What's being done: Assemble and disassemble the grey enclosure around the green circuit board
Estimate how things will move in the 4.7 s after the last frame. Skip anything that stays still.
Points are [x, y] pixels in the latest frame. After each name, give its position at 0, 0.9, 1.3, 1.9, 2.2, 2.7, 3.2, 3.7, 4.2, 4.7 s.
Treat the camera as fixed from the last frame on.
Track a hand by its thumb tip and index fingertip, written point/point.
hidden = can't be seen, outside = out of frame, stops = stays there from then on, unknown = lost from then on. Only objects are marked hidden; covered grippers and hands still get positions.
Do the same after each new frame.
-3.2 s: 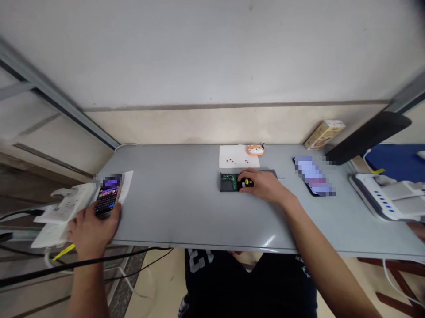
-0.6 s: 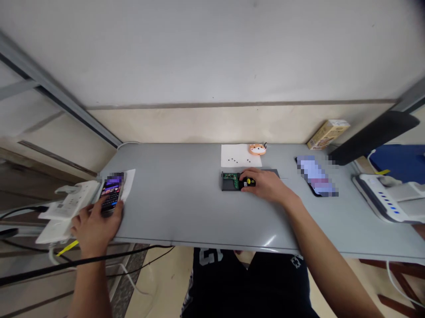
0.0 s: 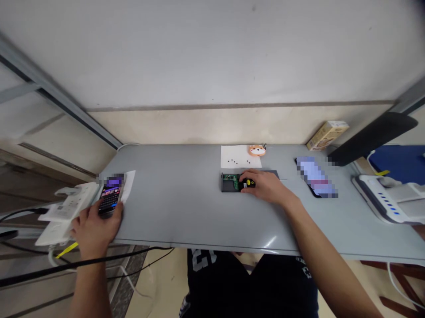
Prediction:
left hand: [122, 203]/[101, 200] [121, 203]/[102, 200] [122, 203]/[99, 198] [122, 203]/[102, 200] [122, 203]/[100, 199] [122, 203]/[99, 198] [122, 202]/[94, 202] [120, 204]/[109, 201] stops

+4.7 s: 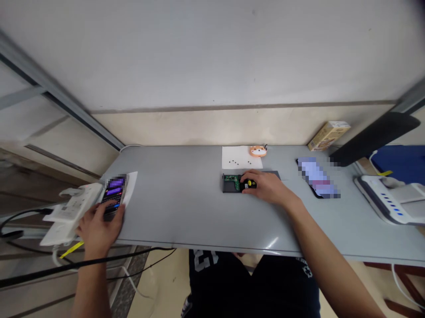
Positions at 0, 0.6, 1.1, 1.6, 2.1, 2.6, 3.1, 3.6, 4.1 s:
black and yellow screwdriver: [250, 183] [250, 183] [250, 183] [251, 182] [253, 183] [252, 184] [274, 169] [274, 159] [272, 161]
left hand: [123, 205]/[113, 201] [125, 206]/[107, 202] [163, 188]/[164, 182] [233, 191]/[234, 175] [234, 192]/[233, 172] [234, 192]/[234, 174] [235, 190]/[236, 170] [243, 191]/[245, 172] [234, 174]/[237, 166]
right hand: [245, 190]/[242, 183] [245, 189]/[242, 183] [245, 190]/[241, 179] [246, 190]/[241, 176] [248, 187]/[241, 177] [246, 189]/[240, 178] [265, 163]/[259, 162] [277, 150]/[271, 158] [280, 151]/[270, 160]

